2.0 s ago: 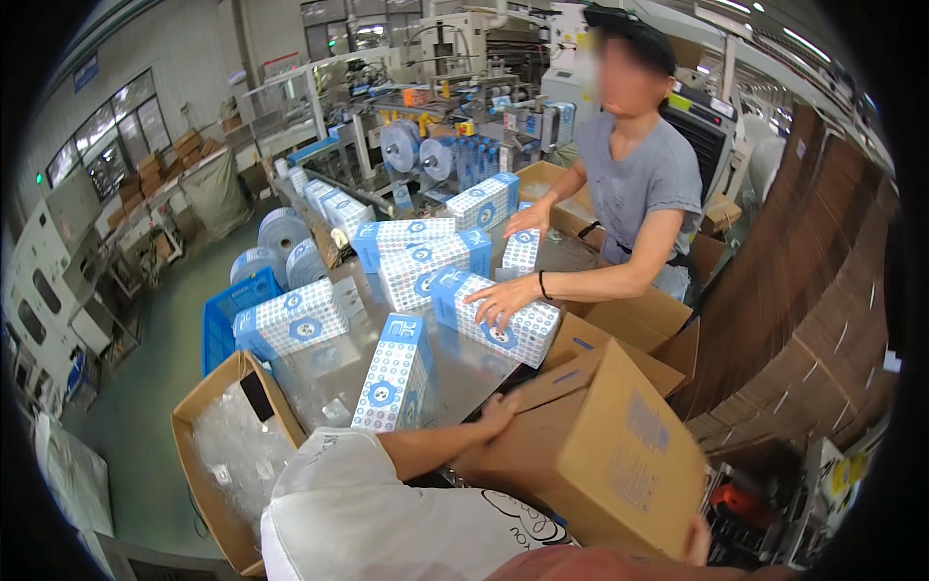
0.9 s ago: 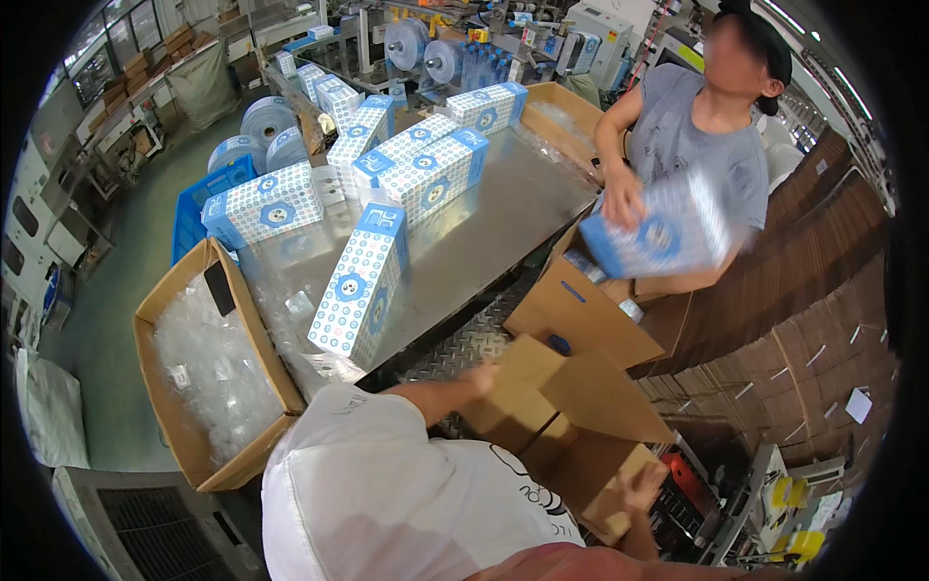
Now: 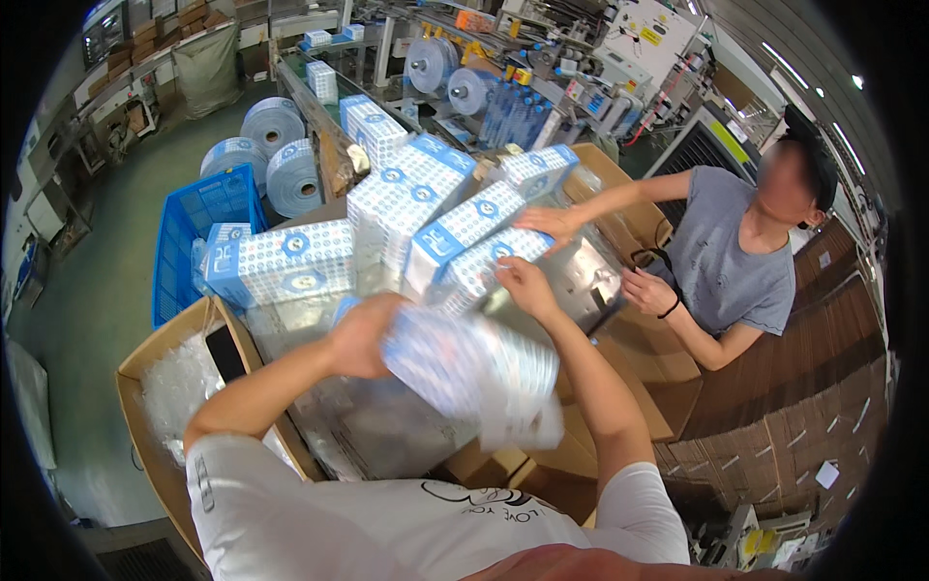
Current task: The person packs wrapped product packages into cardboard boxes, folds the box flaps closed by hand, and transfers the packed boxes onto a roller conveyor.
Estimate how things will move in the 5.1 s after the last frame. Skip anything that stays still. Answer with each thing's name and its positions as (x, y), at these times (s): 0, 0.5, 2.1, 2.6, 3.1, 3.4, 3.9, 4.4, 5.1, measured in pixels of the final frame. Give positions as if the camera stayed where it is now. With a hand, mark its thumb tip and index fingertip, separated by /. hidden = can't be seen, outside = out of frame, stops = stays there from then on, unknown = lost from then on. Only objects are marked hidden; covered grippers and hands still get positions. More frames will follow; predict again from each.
blue and white tissue pack: (467, 370) (307, 263) (494, 485) hidden hidden hidden hidden hidden hidden
blue and white tissue pack: (491, 264) (451, 294) (519, 474) (519, 474) (519, 474) (519, 474) (519, 474) hidden hidden
blue and white tissue pack: (392, 211) (392, 211) (403, 212) (434, 247) (467, 382) (548, 435) (507, 513) (506, 493) hidden
blue and white tissue pack: (462, 229) (462, 229) (447, 224) (475, 239) (456, 278) (560, 321) (547, 461) (525, 482) (525, 482)
small clear plastic packet: hidden hidden hidden hidden hidden hidden hidden (344, 416) (318, 375)
left hand: (405, 361)/(410, 308) (250, 268)/(282, 248) (447, 248)/(440, 223) (453, 323)/(435, 273) (444, 377)/(479, 355) (512, 437)/(536, 390) (490, 528)/(516, 507) (343, 416)/(343, 397) (317, 378)/(317, 368)
right hand: (498, 277)/(499, 261) (451, 303)/(445, 284) (494, 427)/(491, 415) (477, 268)/(481, 251) (452, 281)/(474, 231) (591, 357)/(624, 279) (544, 474)/(548, 445) (484, 453)/(493, 453) (347, 385)/(352, 381)

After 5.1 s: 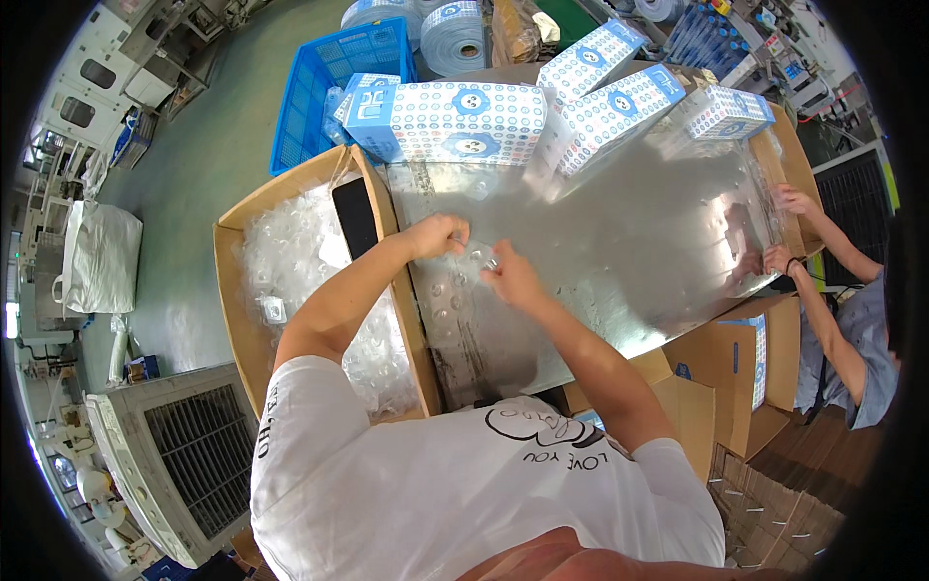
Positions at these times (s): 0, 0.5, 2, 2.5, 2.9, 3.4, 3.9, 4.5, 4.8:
blue and white tissue pack: (591, 61) (591, 61) (605, 73) (614, 293) (554, 314) (563, 320) (662, 450) (583, 428) (579, 442)
blue and white tissue pack: hidden hidden (665, 76) (665, 76) (665, 76) (620, 199) (742, 390) (748, 522) (667, 449)
small clear plastic packet: (462, 250) (540, 272) hidden hidden hidden hidden hidden hidden hidden
small clear plastic packet: (486, 260) (612, 353) hidden hidden hidden hidden hidden hidden hidden
left hand: (459, 252)/(463, 242) (548, 252)/(547, 249) (622, 117)/(602, 73) (582, 358)/(627, 299) (545, 341)/(587, 309) (549, 338)/(589, 314) (636, 460)/(692, 429) (602, 431)/(633, 431) (596, 443)/(633, 437)
right hand: (491, 269)/(497, 265) (617, 354)/(619, 358) (566, 392)/(566, 378) (649, 332)/(646, 318) (620, 197)/(615, 191) (646, 243)/(682, 201) (718, 409)/(783, 360) (707, 544)/(756, 538) (646, 437)/(667, 421)

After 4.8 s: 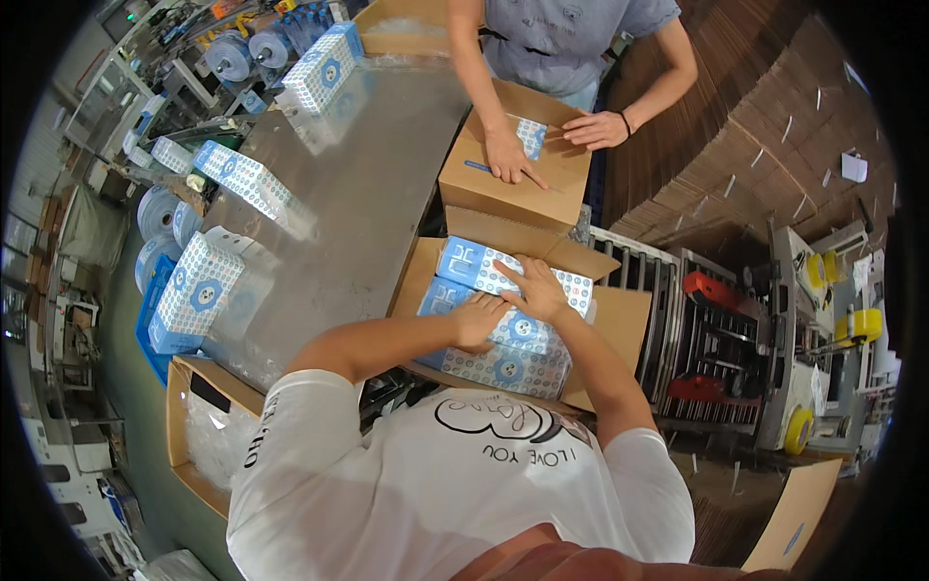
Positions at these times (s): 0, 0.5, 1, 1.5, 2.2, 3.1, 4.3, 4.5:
brown cardboard box: (520, 320) (516, 310) (553, 328) (568, 333) (597, 324) (684, 294) (709, 310) (720, 316)
blue and white tissue pack: (515, 279) (580, 306) (580, 306) (580, 306) hidden hidden hidden hidden
left hand: (489, 343)/(510, 304) (449, 264)/(434, 258) (545, 326)/(551, 282) (507, 281)/(528, 289) (535, 290)/(531, 252) (579, 280)/(558, 253) (682, 303)/(665, 299) (691, 333)/(675, 330)
right hand: (507, 292)/(499, 264) (634, 357)/(637, 367) (564, 371)/(612, 333) (589, 348)/(607, 305) (615, 352)/(638, 343) (635, 286)/(651, 265) (687, 302)/(705, 290) (705, 305)/(721, 295)

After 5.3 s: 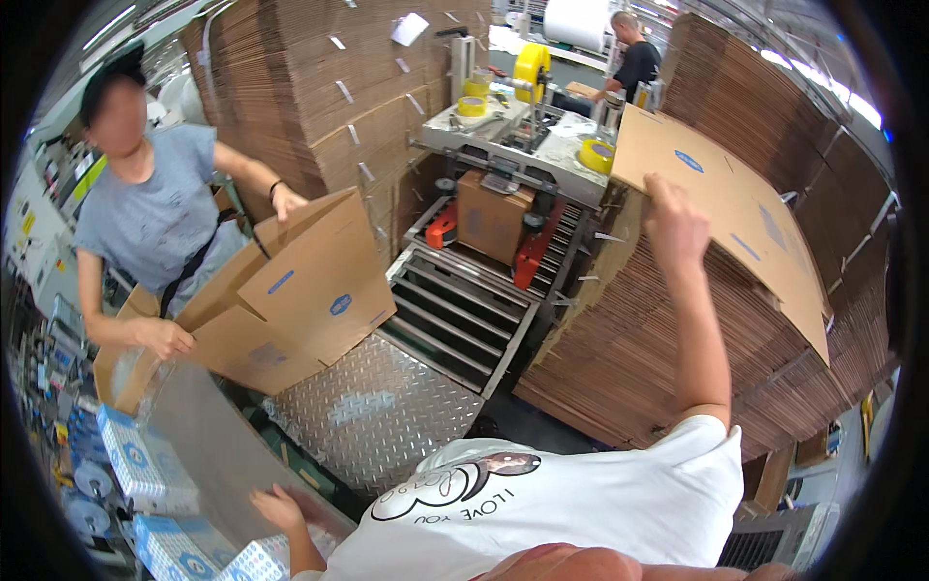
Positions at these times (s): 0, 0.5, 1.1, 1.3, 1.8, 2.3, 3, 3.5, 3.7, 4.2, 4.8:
brown cardboard box: (726, 218) (348, 329) (347, 400) (342, 390) (377, 380) (382, 387) (353, 414) (377, 413) (402, 397) (380, 418) (393, 391)
blue and white tissue pack: (265, 576) (265, 576) (265, 576) (265, 576) (265, 576) (265, 576) (265, 576) (265, 576) (265, 576) (265, 576) outside
left hand: (278, 481)/(256, 478) (306, 382)/(292, 378) (244, 448)/(224, 468) (252, 462)/(227, 469) (375, 403)/(342, 384) (367, 406)/(337, 393) (299, 479)/(288, 472) (342, 440)/(312, 439) (342, 453)/(337, 447) (349, 470)/(328, 455) outside
right hand: (659, 204)/(648, 179) (378, 298)/(341, 272) (405, 311)/(432, 309) (411, 313)/(426, 289) (422, 387)/(406, 361) (370, 340)/(335, 298) (448, 320)/(454, 330) (399, 445)/(378, 433) (453, 324)/(416, 303) (430, 367)/(430, 346) (422, 333)/(418, 313)

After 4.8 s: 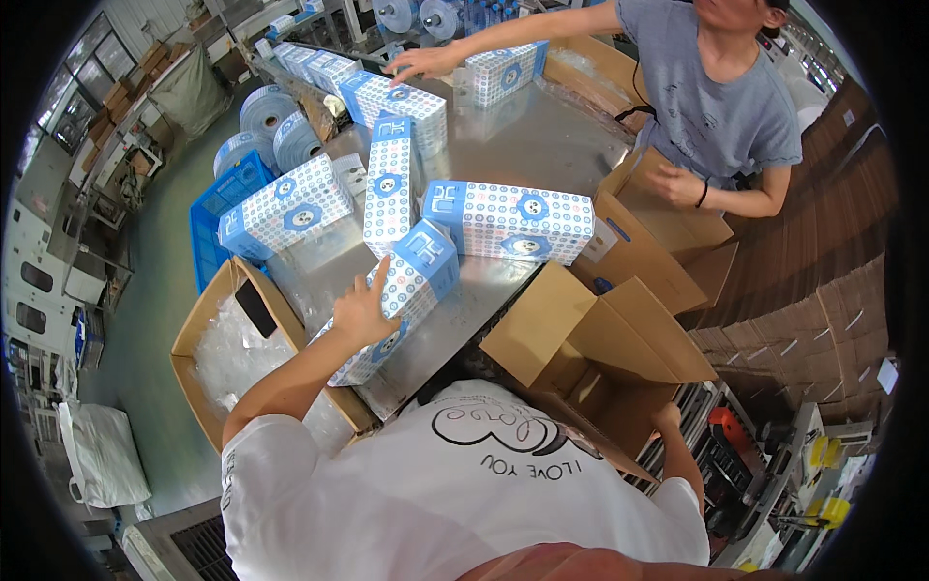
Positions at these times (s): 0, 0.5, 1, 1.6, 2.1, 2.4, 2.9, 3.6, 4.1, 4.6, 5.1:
brown cardboard box: (598, 370) (605, 376) (583, 353) stops
blue and white tissue pack: (395, 302) (413, 314) (419, 309) (344, 265) (267, 177) (344, 164) (559, 383) (534, 370) hidden hidden hidden
blue and white tissue pack: (389, 186) (389, 186) (389, 186) (392, 195) (493, 240) (526, 244) (653, 305) (560, 370) stops
blue and white tissue pack: hidden hidden (341, 86) (341, 86) (341, 86) (341, 86) (341, 86) (387, 203) (403, 247) (589, 332) (567, 400)
blue and white tissue pack: hidden (398, 120) (398, 120) (398, 120) (398, 120) (398, 120) (398, 120) (398, 120) (415, 159) (607, 152) (616, 358)
left hand: (397, 321)/(385, 258) (425, 287)/(375, 245) (385, 290)/(378, 253) (352, 277)/(367, 238) (228, 205)/(252, 181) (297, 183)/(333, 160) (560, 405)/(584, 384) (416, 259)/(389, 223) (449, 290)/(463, 243) (598, 384)/(633, 313) (540, 435)/(569, 398)
right hand: (651, 409)/(667, 405) (588, 343)/(605, 339) (526, 308)/(526, 307) (438, 213)/(431, 166) (491, 219)/(500, 174) (523, 211)/(555, 167) (665, 343)/(706, 272) (510, 209)/(506, 191) (476, 199)/(457, 152) (657, 240)/(682, 193) (595, 361)/(610, 331)

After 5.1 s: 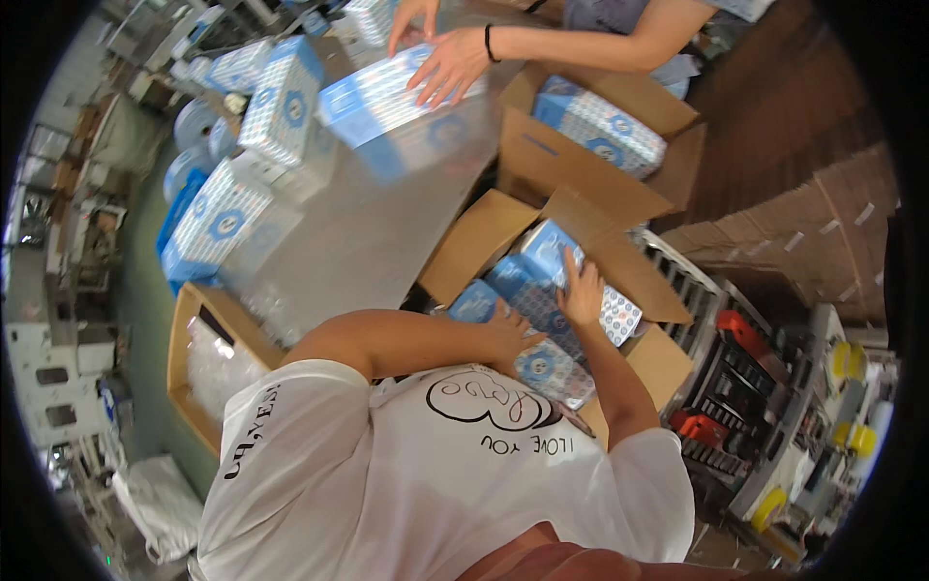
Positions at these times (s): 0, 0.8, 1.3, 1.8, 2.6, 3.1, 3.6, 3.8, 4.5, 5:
brown cardboard box: (559, 298) (559, 298) (559, 298) (559, 298) (559, 298) (559, 298) (559, 298) (559, 298) (559, 298) (576, 319)
blue and white tissue pack: (581, 283) (551, 290) (551, 290) (551, 290) (551, 290) (551, 290) (551, 290) (551, 290) hidden hidden
blue and white tissue pack: (239, 65) (239, 65) (239, 65) (239, 65) (302, 88) (339, 206) (317, 136) (469, 150) (532, 362) (532, 362)
blue and white tissue pack: (283, 102) (283, 102) (283, 102) (283, 102) (341, 141) (384, 121) (665, 168) (787, 292) (577, 276) (595, 285)
small clear plastic packet: hidden (284, 305) (285, 304) (496, 256) hidden hidden hidden hidden hidden hidden
small clear plastic packet: hidden hidden (328, 229) (583, 295) hidden hidden hidden hidden hidden hidden
left hand: (516, 381)/(543, 332) (312, 328)/(295, 301) (285, 318)/(277, 296) (482, 241)/(492, 233) (309, 124)/(285, 100) (342, 234)/(362, 183) (267, 158)/(298, 134) (422, 160)/(447, 140) (527, 299)/(556, 272) (503, 223)/(481, 216)
right hand: (566, 286)/(573, 250) (319, 268)/(294, 270) (336, 236)/(331, 233) (586, 287)/(595, 289) (381, 146)/(351, 97) (396, 137)/(368, 85) (716, 230)/(727, 165) (791, 392)/(800, 325) (574, 294)/(582, 255) (665, 398)/(665, 411)

